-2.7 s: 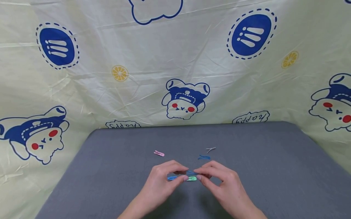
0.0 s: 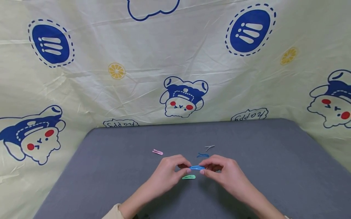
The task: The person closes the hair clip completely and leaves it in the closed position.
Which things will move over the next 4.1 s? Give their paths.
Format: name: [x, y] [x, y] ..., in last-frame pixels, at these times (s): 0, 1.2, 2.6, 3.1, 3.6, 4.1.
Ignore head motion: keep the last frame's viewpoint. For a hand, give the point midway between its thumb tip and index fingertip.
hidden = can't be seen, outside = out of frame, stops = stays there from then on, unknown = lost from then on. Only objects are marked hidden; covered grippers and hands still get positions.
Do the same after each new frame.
blue snap hair clip: [197, 168] [206, 171] [207, 176] stops
left hand: [198, 169] [207, 172] [205, 171] [200, 157] stops
right hand: [205, 168] [214, 170] [216, 171] [216, 157] [213, 155] [211, 156]

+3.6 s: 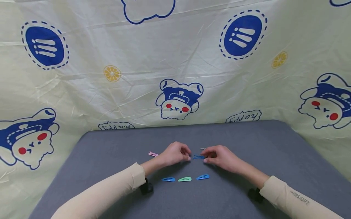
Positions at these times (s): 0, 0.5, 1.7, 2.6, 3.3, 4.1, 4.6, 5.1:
blue snap hair clip: [199, 157] [198, 156] [197, 154] [194, 153] [190, 166] [186, 173] [182, 176] [184, 178]
left hand: [197, 155] [197, 156] [190, 154] [185, 156] [183, 168] [187, 175] [187, 176] [186, 178]
right hand: [208, 157] [207, 157] [205, 154] [202, 153] [199, 166] [195, 174] [191, 176] [194, 176]

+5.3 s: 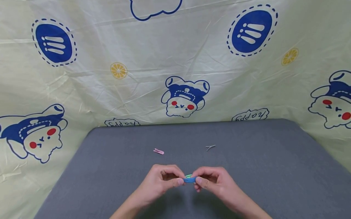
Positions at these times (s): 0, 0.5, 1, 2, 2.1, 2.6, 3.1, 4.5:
blue snap hair clip: [189, 180] [187, 175] [188, 176] [183, 177] [182, 178] [177, 184] [174, 184] [173, 186]
left hand: [192, 179] [190, 174] [191, 177] [183, 179] [182, 180] [177, 186] [175, 185] [171, 182]
right hand: [199, 177] [197, 173] [198, 174] [191, 178] [190, 178] [186, 185] stops

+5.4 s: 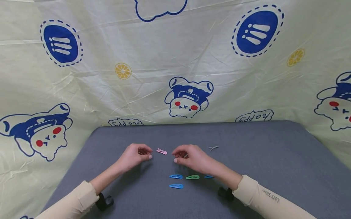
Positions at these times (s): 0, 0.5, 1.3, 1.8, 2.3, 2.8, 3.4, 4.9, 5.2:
pink snap hair clip: [162, 151] [162, 151] [161, 151] [162, 152] [164, 149] [172, 146] [178, 146] [194, 163] [192, 167]
left hand: [159, 154] [159, 150] [160, 149] [159, 150] [160, 151] [163, 150] [170, 149] [189, 165] [189, 168]
right hand: [179, 157] [174, 150] [170, 151] [170, 152] [174, 149] [179, 146] [185, 146] [203, 163] [201, 166]

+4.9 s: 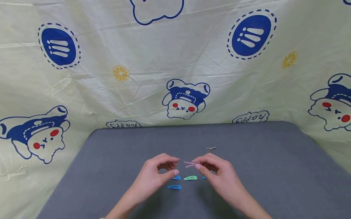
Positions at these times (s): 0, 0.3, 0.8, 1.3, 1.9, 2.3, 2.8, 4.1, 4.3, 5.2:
pink snap hair clip: [191, 164] [190, 167] [187, 172] [187, 174] [185, 174] [186, 173] [187, 172] [188, 176] [190, 178] [192, 183]
left hand: [186, 166] [187, 168] [192, 174] [191, 175] [191, 175] [192, 174] [191, 174] [190, 177] [191, 179] [193, 184]
right hand: [200, 163] [198, 166] [195, 171] [194, 172] [194, 173] [195, 172] [196, 171] [196, 177] [198, 179] [201, 183]

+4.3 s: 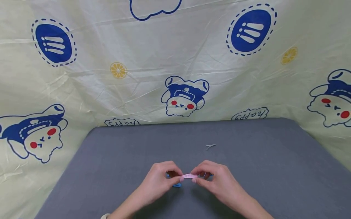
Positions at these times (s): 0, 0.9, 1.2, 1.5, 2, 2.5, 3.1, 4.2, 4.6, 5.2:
pink snap hair clip: [189, 176] [191, 181] [191, 181] [191, 182] stops
left hand: [190, 177] [192, 182] [192, 181] [192, 182] [192, 183] [192, 183] [192, 173] [202, 151] [206, 147] [206, 147]
right hand: [197, 177] [200, 180] [200, 180] [199, 181] [200, 183] [201, 184] [203, 174] [221, 149] [219, 144] [217, 145]

